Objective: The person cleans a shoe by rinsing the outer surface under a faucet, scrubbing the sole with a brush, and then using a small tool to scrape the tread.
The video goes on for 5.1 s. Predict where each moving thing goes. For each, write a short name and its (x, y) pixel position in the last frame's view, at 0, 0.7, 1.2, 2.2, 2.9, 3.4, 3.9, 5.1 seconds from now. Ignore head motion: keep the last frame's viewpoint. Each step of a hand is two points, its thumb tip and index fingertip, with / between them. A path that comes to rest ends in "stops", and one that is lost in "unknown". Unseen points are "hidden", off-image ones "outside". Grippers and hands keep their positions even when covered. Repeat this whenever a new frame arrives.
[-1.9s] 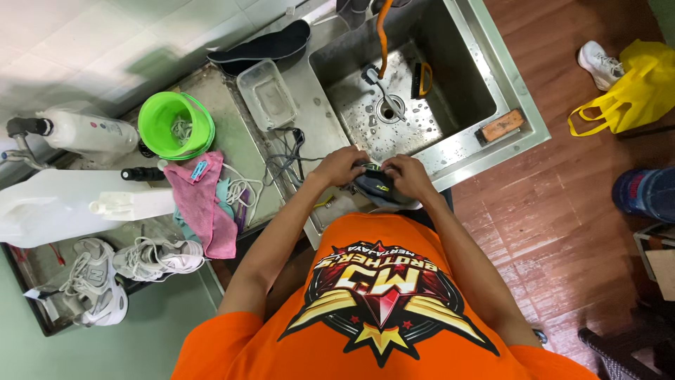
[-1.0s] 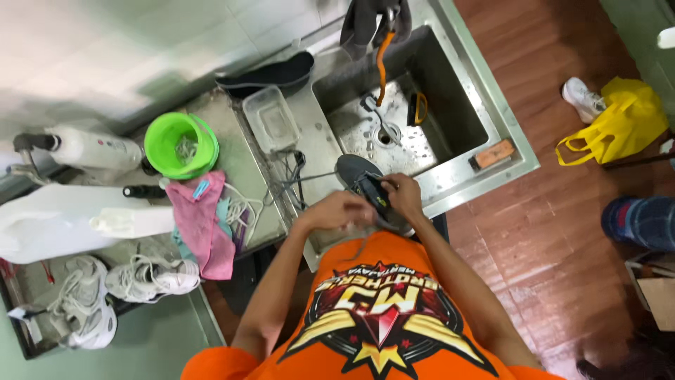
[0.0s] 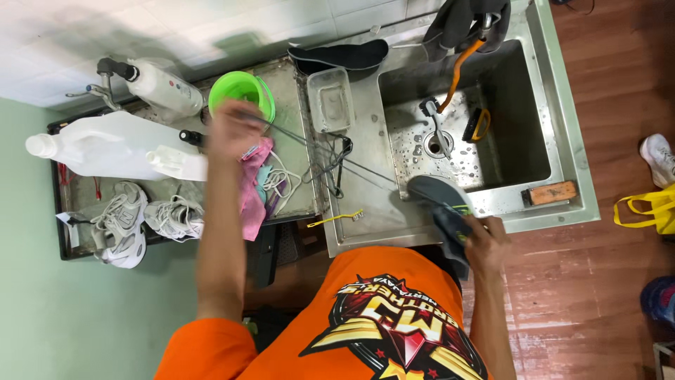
dark gray sneaker: (445, 214) (432, 206) (440, 228) (440, 207) (472, 208) (467, 214) (467, 204) (489, 183)
gray shoelaces: (311, 153) (347, 165) (326, 166) (326, 166) (333, 188) (330, 176) (261, 138) (284, 147)
left hand: (242, 101)/(244, 106) (364, 133)/(359, 130) (433, 224)/(435, 209) (419, 199)/(425, 191) (334, 164)/(332, 172) (324, 173)/(320, 168) (245, 115)/(247, 132) (233, 117)/(240, 130)
right hand: (477, 222)/(464, 219) (459, 212)/(452, 211) (456, 223)/(453, 221) (471, 212)/(470, 206) (494, 214)/(488, 207) (484, 223)/(485, 218) (489, 212)/(488, 203) (509, 180)/(508, 175)

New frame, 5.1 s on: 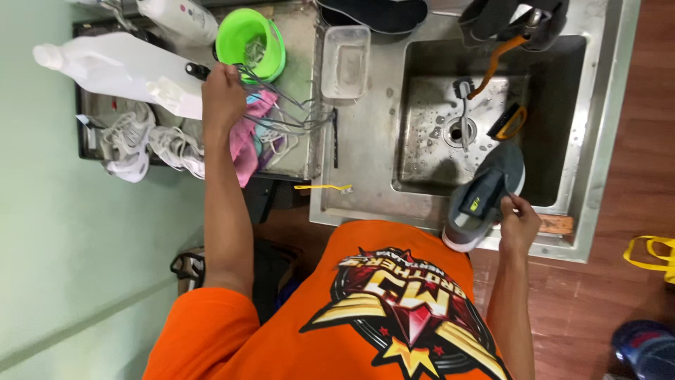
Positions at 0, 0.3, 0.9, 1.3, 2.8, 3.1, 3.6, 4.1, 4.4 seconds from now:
dark gray sneaker: (485, 195) (479, 171) (461, 157) (462, 160) (415, 189) (398, 190) (448, 171) (405, 135) (405, 141)
gray shoelaces: (283, 108) (292, 101) (303, 94) stops
dark gray cloth: (508, 19) (508, 19) (508, 19) (508, 19) (258, 109) (260, 123) stops
black insole: hidden hidden hidden (458, 177) (384, 8) stops
left hand: (228, 69)/(235, 83) (288, 94)/(278, 67) (427, 139)/(424, 140) (482, 182)/(477, 166) (394, 190)/(400, 192) (377, 176)/(386, 183) (413, 174)/(399, 149) (408, 165)/(396, 143) (410, 164)/(400, 143)
right hand: (505, 199)/(508, 193) (501, 173)/(504, 167) (479, 160)/(477, 154) (483, 155)/(482, 149) (223, 68)/(221, 50) (315, 124)/(312, 107) (441, 175)/(482, 150) (472, 40)/(482, 12) outside/(528, 19)

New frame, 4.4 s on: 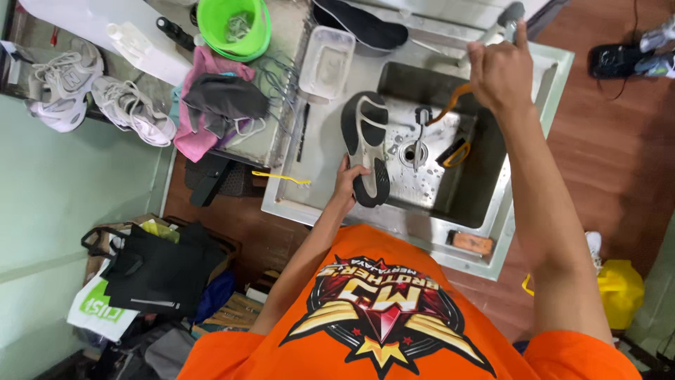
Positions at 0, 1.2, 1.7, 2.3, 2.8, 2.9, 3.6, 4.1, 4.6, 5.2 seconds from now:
dark gray sneaker: (367, 148) (451, 166) (344, 169) (346, 155) (338, 159) (329, 158) (341, 157) (336, 153) (334, 160) (334, 165)
wooden scrub brush: (471, 244) (463, 189) (430, 150) hidden hidden hidden (424, 127) (480, 162) (460, 68) (403, 186)
chrome faucet handle with blue cap: (506, 51) (523, 37) (523, 37) (523, 37) (523, 37) (523, 37) (523, 37) (523, 37) (493, 63) (509, 38)
left hand: (369, 170)/(362, 149) (442, 201)/(435, 173) (347, 181)/(334, 162) (351, 154)/(331, 159) (342, 155)/(311, 152) (335, 158)/(306, 157) (346, 147)/(322, 150) (337, 146)/(318, 143) (316, 144)/(319, 149) (316, 153)/(320, 160)
right hand: (472, 44)/(484, 66) (469, 176)/(448, 167) (436, 143)/(429, 142) (434, 125)/(426, 125) (413, 143)/(424, 125) (420, 141)/(423, 134) (430, 127)/(424, 127) (467, 161)/(503, 152) (439, 74)/(514, 26) (396, 174)/(415, 164)

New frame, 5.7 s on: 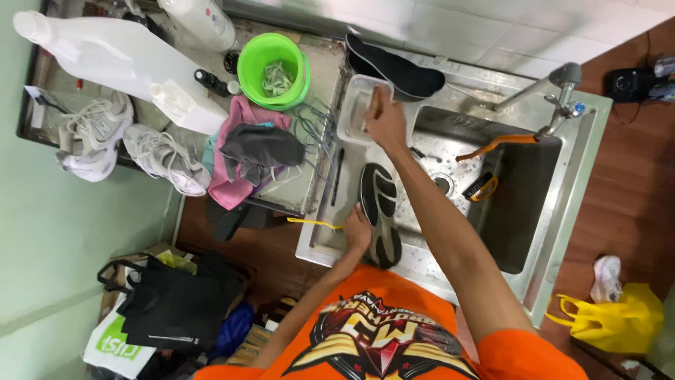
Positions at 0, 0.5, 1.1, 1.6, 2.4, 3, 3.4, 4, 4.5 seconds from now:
dark gray sneaker: (381, 213) (376, 216) (373, 205) (370, 217) (370, 215) (373, 209) (369, 206) (368, 216) (364, 218)
wooden scrub brush: (374, 108) (361, 113) (393, 199) (394, 216) (394, 197) (386, 241) (379, 237) (394, 192) (387, 162)
right hand: (367, 112)/(380, 85) (357, 119)/(364, 102) (386, 203)/(389, 184) (385, 217)/(392, 198) (385, 195)/(393, 183) (379, 243)/(383, 230) (373, 230)/(377, 219) (385, 189)/(386, 179) (378, 159)/(379, 152)

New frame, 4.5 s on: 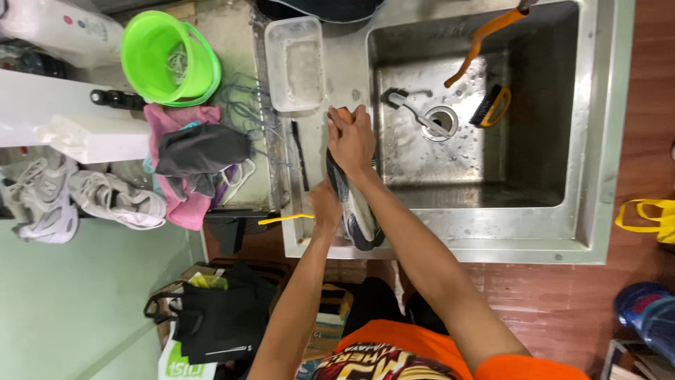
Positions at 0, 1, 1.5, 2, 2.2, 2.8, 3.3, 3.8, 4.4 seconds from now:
dark gray sneaker: (353, 192) (353, 186) (343, 183) (346, 180) (347, 186) (346, 179) (349, 182) (342, 178) (348, 174)
wooden scrub brush: (345, 119) (354, 124) (349, 139) (363, 181) (363, 132) (344, 182) (349, 161) (347, 123) (364, 229)
left hand: (337, 185)/(338, 190) (327, 181)/(337, 182) (318, 180)/(328, 185) (321, 175)/(334, 191) (320, 175)/(331, 193) (326, 175)/(333, 193) (322, 175)/(332, 192) (324, 185)/(322, 175) (322, 180)/(324, 182)
right hand: (331, 120)/(330, 110) (338, 121)/(338, 108) (340, 137)/(336, 122) (347, 181)/(355, 177) (347, 127)/(351, 128) (328, 181)/(342, 180) (331, 157)/(344, 168) (336, 122)/(334, 111) (356, 233)/(368, 234)

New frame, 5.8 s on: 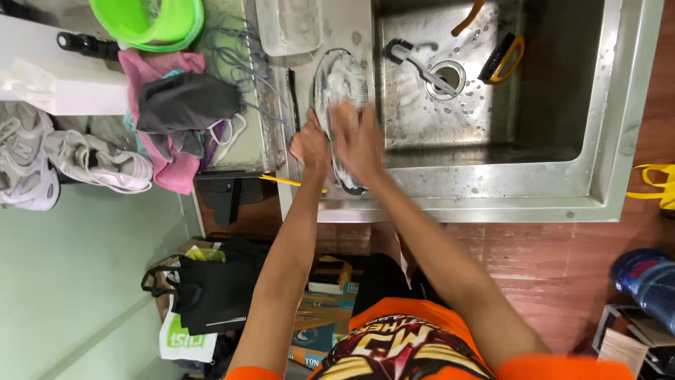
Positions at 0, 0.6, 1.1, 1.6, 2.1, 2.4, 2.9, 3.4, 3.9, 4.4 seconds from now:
dark gray sneaker: (342, 118) (349, 119) (339, 115) (348, 116) (346, 119) (344, 115) (345, 120) (343, 119) (349, 117) (349, 137)
wooden scrub brush: (346, 116) (354, 129) (349, 143) (358, 138) (344, 167) (351, 151) (351, 184) (369, 194) (355, 148) (336, 62)
right hand: (334, 122)/(350, 116) (338, 138)/(331, 122) (344, 122)/(345, 163) (343, 140)/(340, 136) (328, 175)/(334, 168) (340, 158)/(333, 149) (340, 191)/(333, 180) (357, 198)/(356, 188) (340, 140)/(357, 141) (325, 66)/(338, 64)

